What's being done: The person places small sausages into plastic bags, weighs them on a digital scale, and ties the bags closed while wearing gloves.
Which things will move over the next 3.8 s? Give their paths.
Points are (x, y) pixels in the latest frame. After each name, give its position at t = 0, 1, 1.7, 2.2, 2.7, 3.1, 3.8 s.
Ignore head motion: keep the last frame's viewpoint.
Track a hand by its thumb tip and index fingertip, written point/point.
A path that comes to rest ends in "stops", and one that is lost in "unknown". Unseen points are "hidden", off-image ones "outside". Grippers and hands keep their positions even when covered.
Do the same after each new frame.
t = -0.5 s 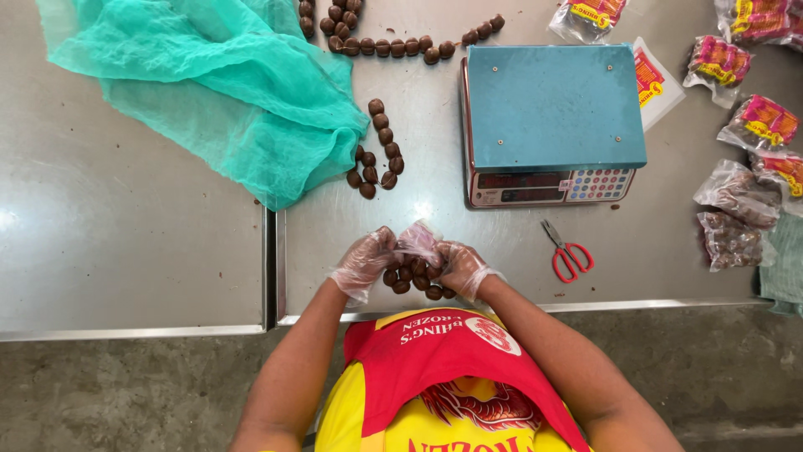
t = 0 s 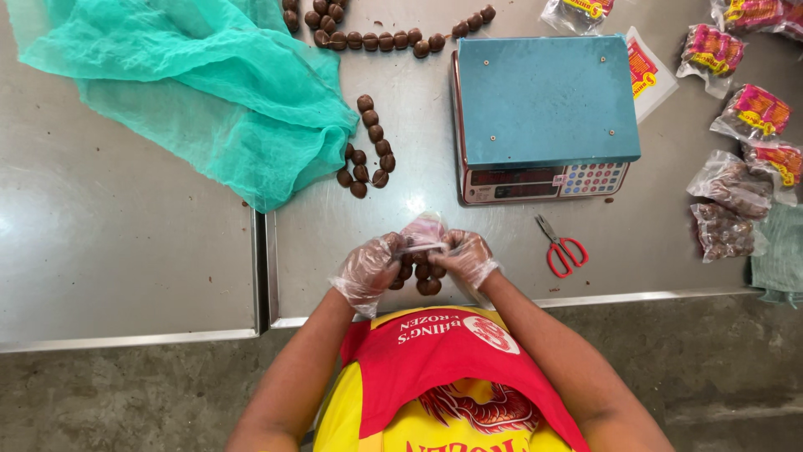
bunch of small brown sausages: (420, 272) (413, 269) (418, 267) (415, 265) (416, 246) (416, 240) (423, 240)
left hand: (399, 260)/(403, 246) (407, 262)/(387, 247) (403, 270)/(384, 243) (402, 284)/(406, 243) (408, 272)/(419, 248) (402, 261)/(416, 249) (404, 273)/(411, 251)
right hand: (429, 259)/(441, 255) (423, 282)/(427, 255) (431, 288)/(426, 247) (426, 284)/(430, 248) (424, 275)/(441, 267) (435, 264)/(440, 267) (449, 273)/(448, 260)

